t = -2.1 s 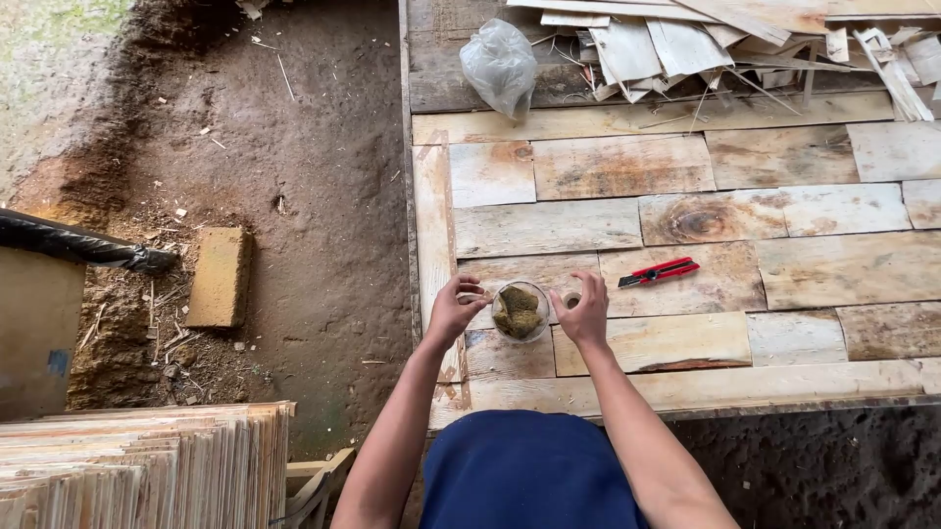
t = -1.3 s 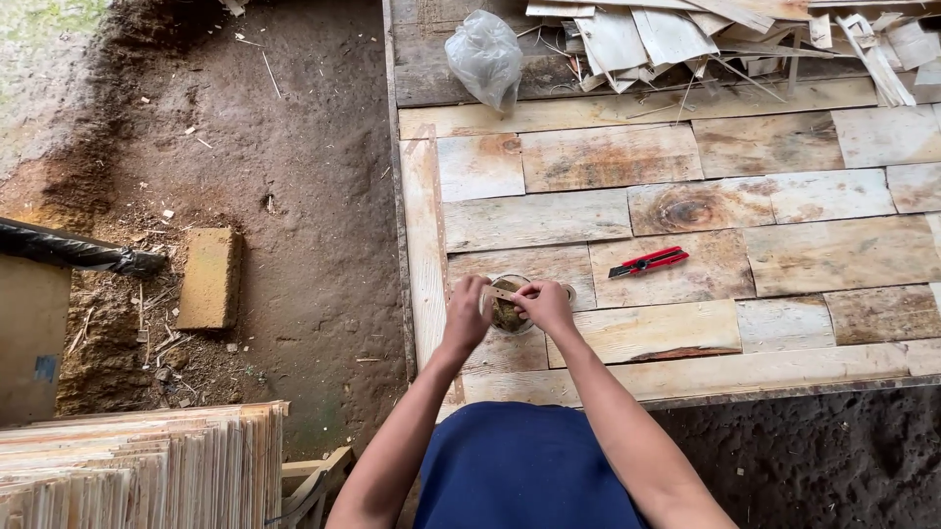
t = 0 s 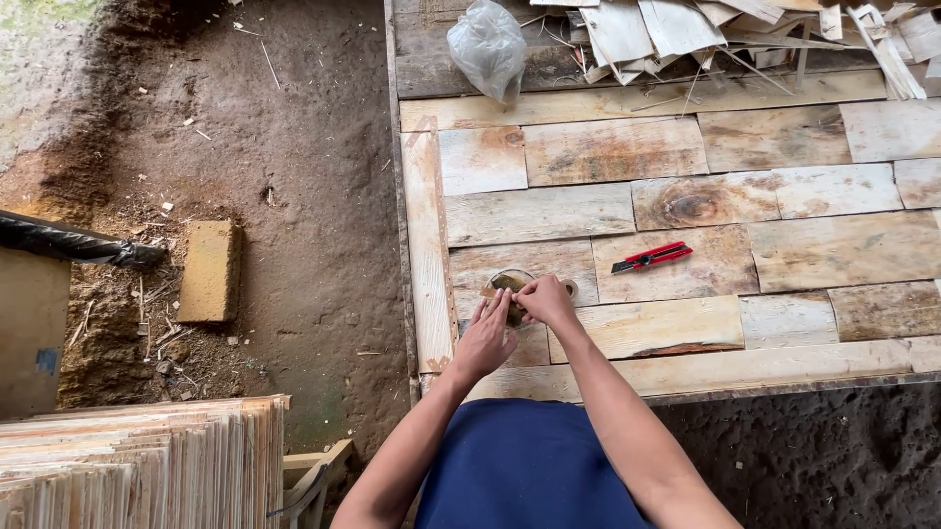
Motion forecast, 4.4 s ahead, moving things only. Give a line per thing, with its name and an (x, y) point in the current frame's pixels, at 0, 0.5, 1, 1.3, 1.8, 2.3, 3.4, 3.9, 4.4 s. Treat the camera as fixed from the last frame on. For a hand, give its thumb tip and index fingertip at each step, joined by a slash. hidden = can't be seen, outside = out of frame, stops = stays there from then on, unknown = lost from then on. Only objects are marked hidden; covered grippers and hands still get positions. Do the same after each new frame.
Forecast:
left hand: (513, 340)/(509, 293) (513, 341)/(515, 293) (518, 343)/(516, 283) (513, 343)/(509, 279) (516, 347)/(512, 283) (499, 340)/(512, 301) (507, 344)/(516, 297) (511, 347)/(519, 306) (493, 341)/(517, 304)
right hand: (520, 303)/(512, 305) (523, 303)/(514, 303) (522, 305)/(516, 305) (524, 306)/(522, 306) (531, 309)/(532, 310) (524, 307)/(526, 306) (525, 307)/(525, 306) (521, 311)/(518, 312) (526, 307)/(530, 307)

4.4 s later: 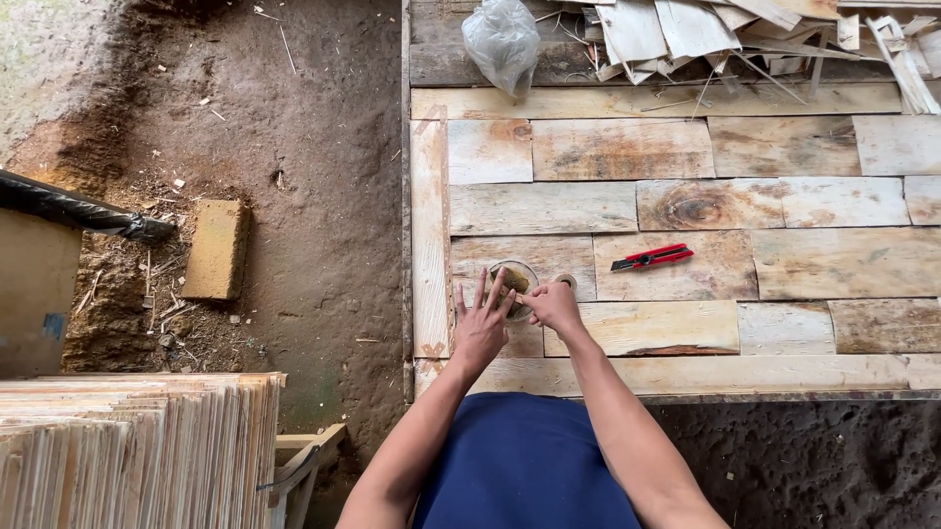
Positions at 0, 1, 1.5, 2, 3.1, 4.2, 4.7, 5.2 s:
short strip of brown tape: (519, 297) (534, 256) (504, 204) (433, 121) (437, 137) (435, 120) stops
left hand: (489, 330)/(515, 295) (443, 286)/(439, 261) (418, 213)/(427, 190) (421, 171)/(426, 146) (415, 152)/(425, 117) (413, 149)/(428, 123) (414, 146)/(428, 116) (416, 149)/(433, 124)
right hand: (523, 298)/(527, 300) (548, 260)/(545, 262) (513, 207)/(506, 209) (445, 111)/(437, 114) (446, 141)/(441, 143) (446, 138)/(428, 120) (438, 149)/(431, 123) (440, 155)/(435, 139)

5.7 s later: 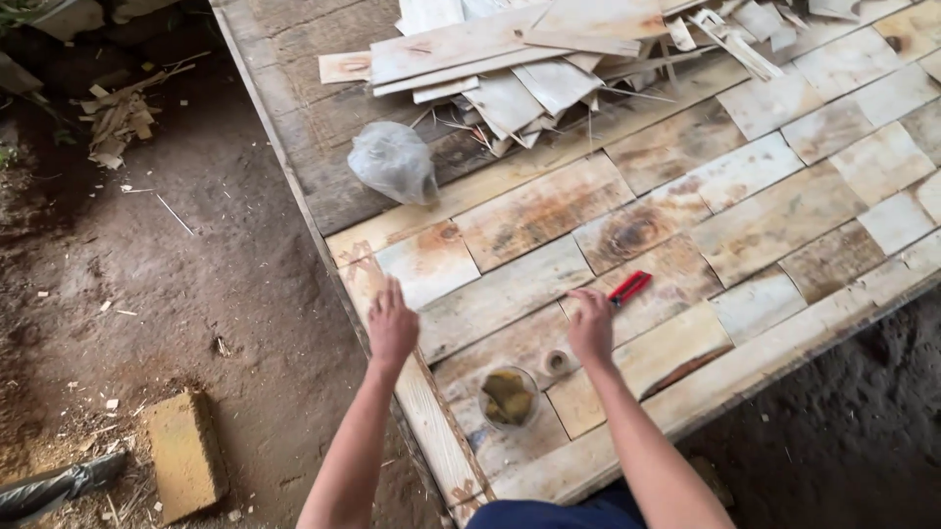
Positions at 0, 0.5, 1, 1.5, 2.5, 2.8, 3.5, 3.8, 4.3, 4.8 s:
clear plastic cup with sponge: (509, 397) (504, 399) (492, 396) (489, 397) (641, 322) (695, 322) (733, 316) stops
red utility knife: (629, 288) (629, 300) (720, 329) (731, 358) (814, 352) (845, 341) outside stops
small roll of brown tape: (557, 361) (557, 361) hidden hidden (640, 322) (686, 317) (747, 323) (718, 324) (729, 317) (719, 314)
left hand: (409, 315)/(399, 282) (482, 389)/(476, 380) (555, 364)/(550, 350) (527, 372)/(518, 373) (632, 329)/(628, 315) (685, 328)/(678, 320) (740, 334)/(745, 322) (721, 338)/(720, 318) (730, 325)/(733, 318) (716, 325)/(718, 315)
right hand: (578, 312)/(567, 291) (610, 316)/(604, 303) (693, 333)/(693, 315) (695, 340)/(693, 325) (741, 328)/(748, 329) (760, 328)/(771, 329) (761, 336)/(757, 329) (770, 341)/(768, 331) (774, 346)/(771, 338) (782, 350)/(777, 340)

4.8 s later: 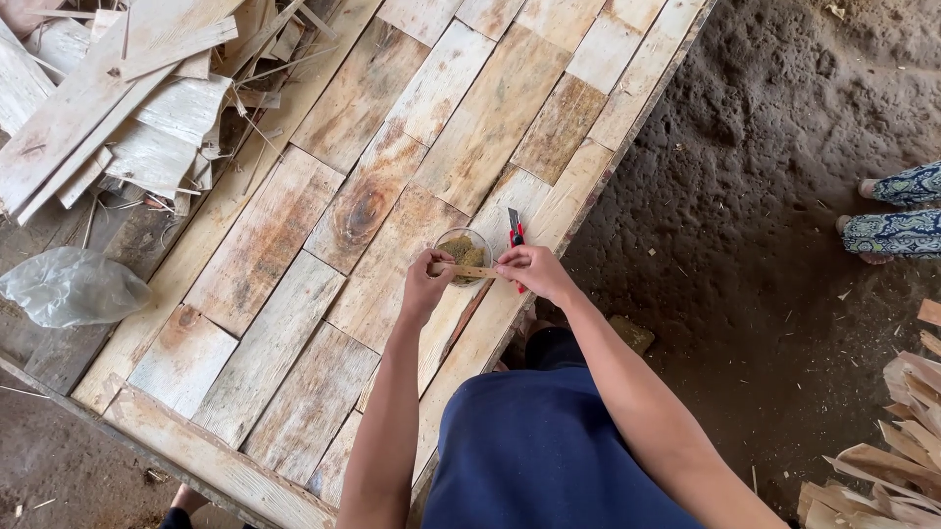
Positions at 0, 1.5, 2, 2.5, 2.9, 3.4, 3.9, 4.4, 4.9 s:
long strip of brown tape: (472, 270) (482, 258) (484, 255) (489, 256) hidden hidden hidden hidden (468, 264)
left hand: (450, 274)/(450, 262) (451, 267)/(452, 269) (452, 269)/(453, 268) (456, 267)/(456, 269) (477, 271)/(474, 269) (465, 274)/(465, 270) (465, 274)/(466, 272) (466, 273)/(466, 266) (463, 270)/(461, 265)
right hand: (501, 272)/(500, 262) (513, 249)/(518, 234) (515, 245)/(520, 231) (526, 235)/(526, 230) (475, 268)/(468, 263) (480, 265)/(475, 256) (467, 271)/(465, 263) (467, 273)/(464, 269) (479, 264)/(477, 263)

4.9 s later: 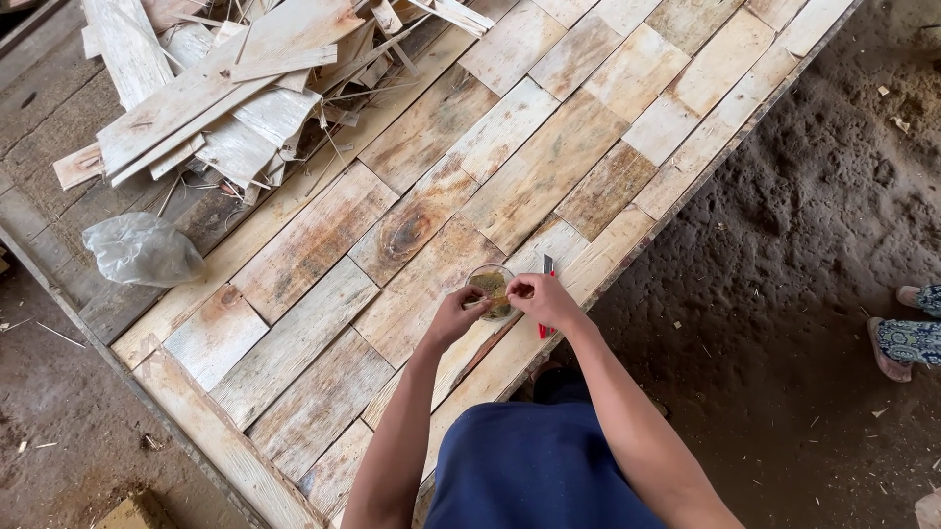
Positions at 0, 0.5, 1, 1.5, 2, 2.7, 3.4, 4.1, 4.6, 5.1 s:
small roll of brown tape: (473, 303) (468, 301) (468, 300) (468, 303) (467, 303) (480, 291) (472, 267) (440, 270) stops
long strip of brown tape: (497, 300) (498, 296) (503, 293) hidden hidden (493, 284) (505, 245) (518, 204) (504, 213) (514, 220)
left hand: (492, 305)/(490, 300) (488, 303)/(487, 296) (486, 305)/(484, 301) (487, 301)/(485, 300) (482, 300)/(484, 296) (497, 287)/(494, 288) (469, 251)/(479, 255) (451, 271)/(432, 261) (482, 309)/(479, 319) (457, 320)/(462, 320)
right hand: (508, 302)/(506, 300) (517, 300)/(513, 299) (523, 281)/(521, 275) (482, 302)/(481, 299) (480, 304)/(481, 302) (495, 291)/(493, 287) (481, 253)/(477, 251) (497, 186)/(508, 168) (499, 200)/(501, 197) (509, 214)/(512, 207)

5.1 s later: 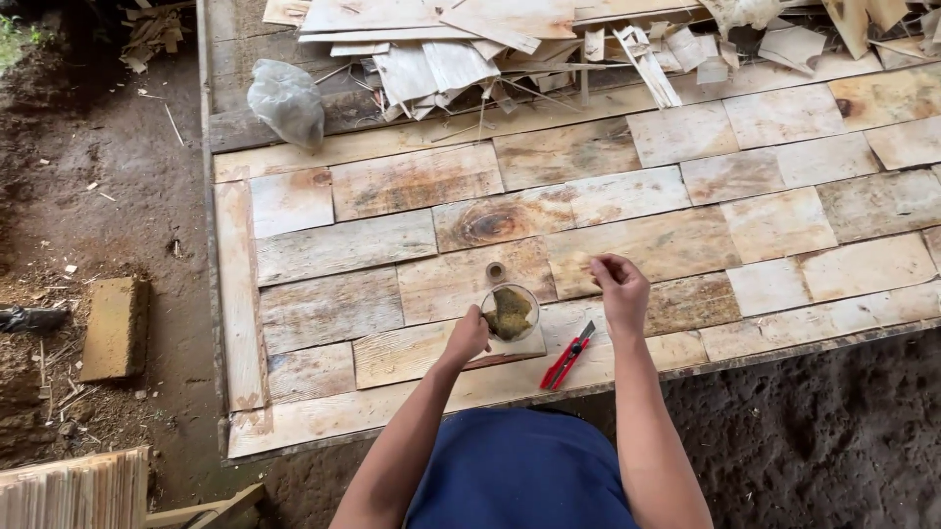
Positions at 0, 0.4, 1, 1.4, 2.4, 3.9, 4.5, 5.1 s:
clear plastic cup with sponge: (510, 312) (391, 296) (369, 301) stops
long strip of brown tape: (593, 269) (525, 260) (233, 240) (320, 287) (321, 282) (321, 281) (319, 281) (344, 302)
left hand: (481, 320)/(486, 323) (370, 311)/(375, 312) (312, 328)/(326, 341) (336, 338)/(337, 336) (364, 344)/(363, 301) (364, 346)/(366, 296) (356, 340)/(359, 289) (345, 341)/(357, 286)
right hand: (592, 261)/(598, 258) (531, 267)/(539, 266) (263, 249)/(273, 242) (363, 309)/(369, 305) (369, 312)/(369, 312) (382, 301)/(385, 308) (378, 312)/(378, 311) (384, 316)/(386, 316)

